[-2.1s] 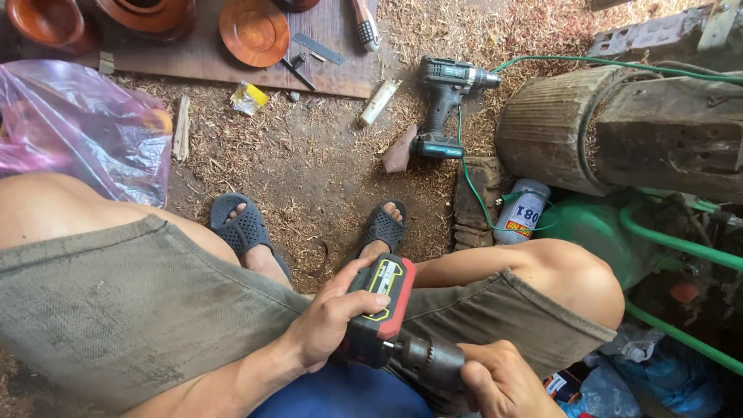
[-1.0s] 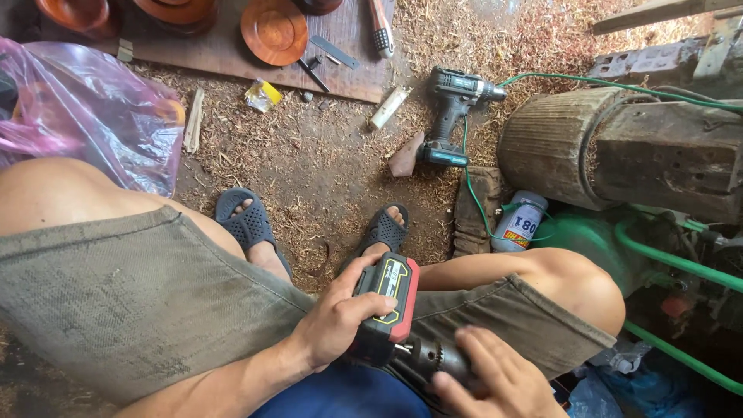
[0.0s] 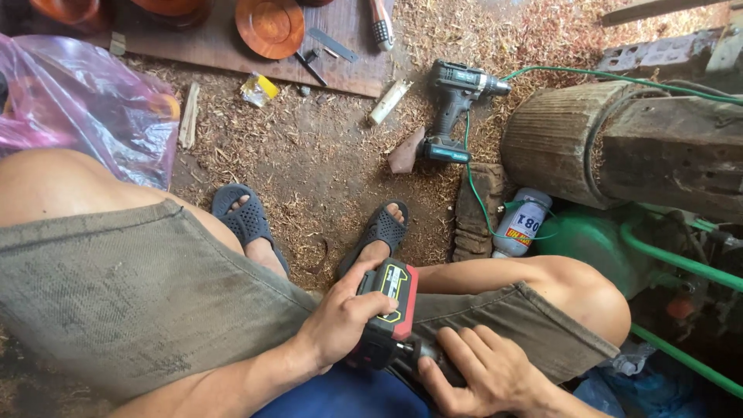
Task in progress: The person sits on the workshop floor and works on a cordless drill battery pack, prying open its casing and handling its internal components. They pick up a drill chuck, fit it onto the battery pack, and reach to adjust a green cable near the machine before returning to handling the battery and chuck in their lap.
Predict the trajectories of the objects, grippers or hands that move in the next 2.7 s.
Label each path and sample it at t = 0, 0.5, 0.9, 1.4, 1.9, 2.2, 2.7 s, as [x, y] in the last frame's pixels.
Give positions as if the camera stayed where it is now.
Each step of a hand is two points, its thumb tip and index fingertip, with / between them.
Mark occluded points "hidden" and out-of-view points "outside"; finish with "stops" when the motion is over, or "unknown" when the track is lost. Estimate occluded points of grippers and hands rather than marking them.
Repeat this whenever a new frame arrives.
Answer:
red and black battery pack: [387, 311] [380, 294] [385, 289] [391, 305] [387, 297] stops
metal drill chuck with bit: [427, 354] [432, 355] [432, 344] [436, 365] [436, 375] [434, 376] [434, 370]
left hand: [389, 299]/[393, 269] [381, 293]/[377, 247] [383, 297]/[369, 235] [387, 302]/[386, 253] [380, 309]/[370, 240] stops
right hand: [429, 357]/[422, 355] [422, 380]/[424, 335] [440, 351]/[422, 330] [434, 363]/[422, 362] [419, 396]/[424, 344] [418, 397]/[422, 346] [421, 391]/[422, 343]

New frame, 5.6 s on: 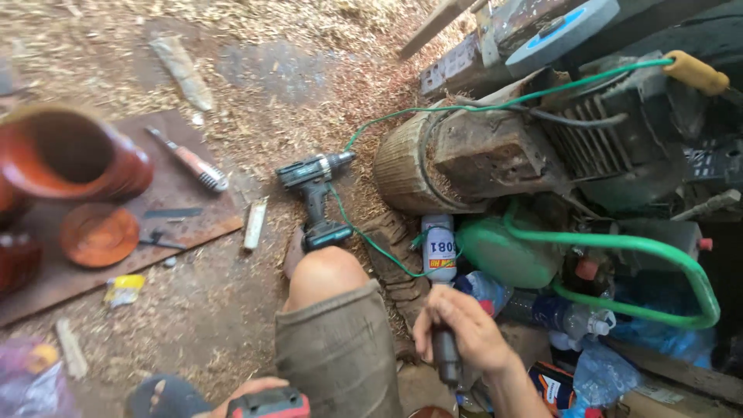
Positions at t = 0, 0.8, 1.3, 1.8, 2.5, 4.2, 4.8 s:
metal drill chuck with bit: [446, 352] [412, 414] outside outside outside hidden outside
right hand: [442, 298]/[435, 313] [397, 379]/[395, 366] [404, 408]/[399, 403] outside outside unknown

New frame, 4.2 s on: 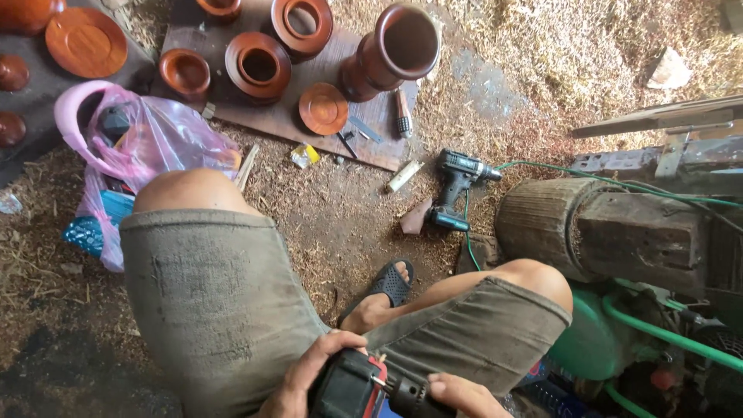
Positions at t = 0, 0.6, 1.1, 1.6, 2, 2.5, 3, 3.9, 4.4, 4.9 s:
red and black battery pack: [348, 389] outside [372, 417] [371, 408] [370, 416] outside outside outside outside outside
metal drill chuck with bit: hidden [421, 413] [423, 411] outside outside outside outside outside stops
left hand: [352, 394]/[361, 349] outside/[395, 384] outside/[421, 378] outside/[410, 391] [385, 416]/[405, 384] outside/[406, 395] outside/[406, 389] outside/[406, 382] [389, 415]/[398, 392] outside/[407, 406]

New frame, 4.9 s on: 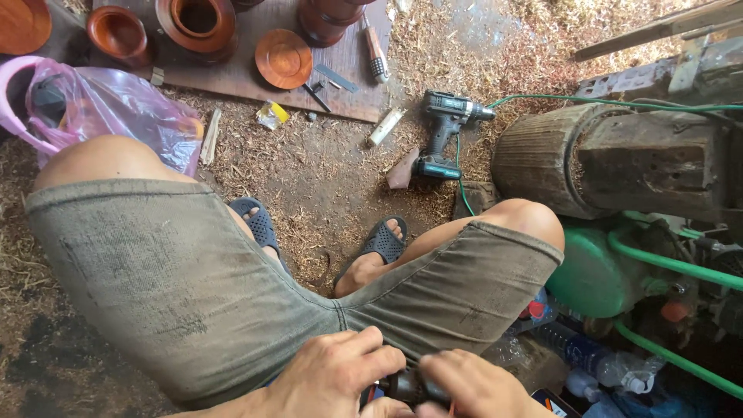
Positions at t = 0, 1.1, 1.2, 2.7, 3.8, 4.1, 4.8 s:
red and black battery pack: [367, 396] [371, 411] [372, 410] [367, 410] [369, 417] stops
metal drill chuck with bit: [416, 387] [421, 404] [411, 403] [403, 404] [408, 407] [398, 405] [412, 402]
left hand: [404, 416]/[396, 367] [382, 406]/[406, 378] [383, 408]/[405, 378] [383, 396]/[393, 369] [389, 410]/[398, 380] [389, 396]/[395, 371] [390, 408]/[394, 383]
right hand: [424, 412]/[426, 360] [413, 411]/[401, 341] [423, 405]/[414, 351] [410, 412]/[426, 381] [415, 403]/[428, 371] [409, 410]/[412, 387] [430, 415]/[429, 370]

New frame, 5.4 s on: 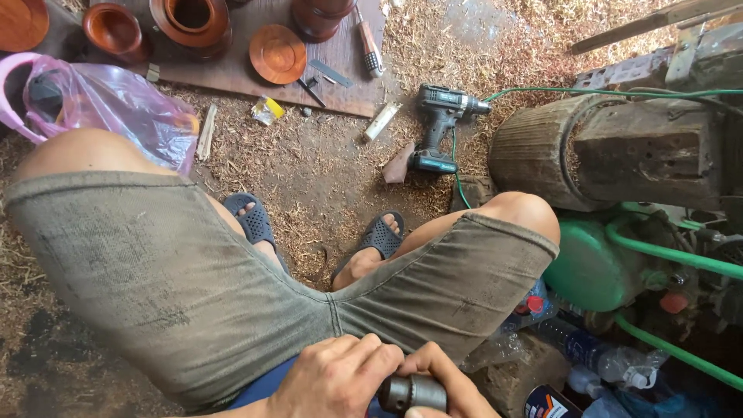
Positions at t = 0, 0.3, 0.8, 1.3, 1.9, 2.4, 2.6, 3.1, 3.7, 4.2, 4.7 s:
red and black battery pack: hidden hidden hidden [355, 391] outside outside outside outside outside outside outside
metal drill chuck with bit: [413, 395] [418, 399] [402, 407] [411, 392] [352, 347] [329, 352] [327, 340] [322, 351] [327, 391] outside outside
left hand: [386, 385]/[390, 356] [379, 397]/[395, 373] [396, 396]/[397, 362] [366, 382]/[377, 341] outside outside outside outside outside outside outside
right hand: [407, 411]/[404, 374] [417, 414]/[404, 360] [400, 403]/[414, 377] [427, 402]/[403, 374] [352, 347]/[340, 345] [333, 381]/[308, 348] [338, 359]/[321, 326] [331, 353]/[318, 342] [334, 360]/[324, 390] outside/[362, 408] outside

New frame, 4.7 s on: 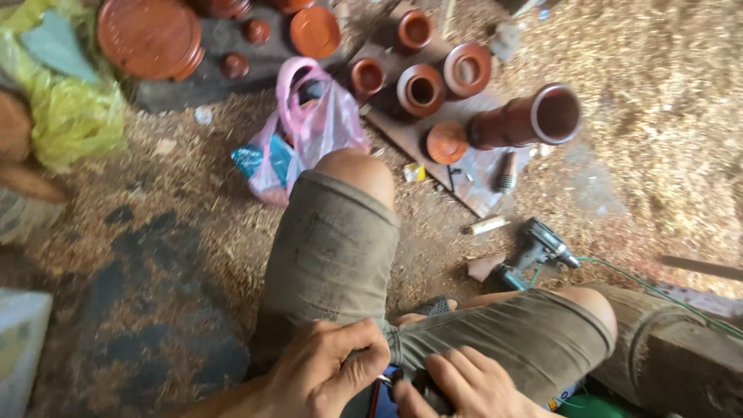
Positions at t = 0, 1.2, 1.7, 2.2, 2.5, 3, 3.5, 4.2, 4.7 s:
red and black battery pack: [365, 397] [370, 365] [350, 344] [351, 352] [347, 349] [346, 348] [360, 347] [362, 359] [351, 347]
metal drill chuck with bit: [420, 390] [413, 387] [408, 396] [398, 400] [403, 394] [406, 403] [400, 398] [396, 387] [411, 392]
left hand: [381, 352]/[371, 370] [396, 372]/[381, 353] [382, 380]/[395, 362] [386, 382]/[386, 361] [390, 382]/[391, 357] [391, 377]/[391, 357] [394, 379]/[402, 348] [396, 372]/[398, 344] [390, 373]/[398, 341]
right hand: [407, 386]/[409, 370] [416, 383]/[395, 378] [408, 396]/[401, 345] [399, 394]/[410, 372] [393, 399]/[401, 381] [407, 411]/[395, 388] [411, 388]/[394, 376] [394, 388]/[409, 367] [395, 398]/[406, 365]

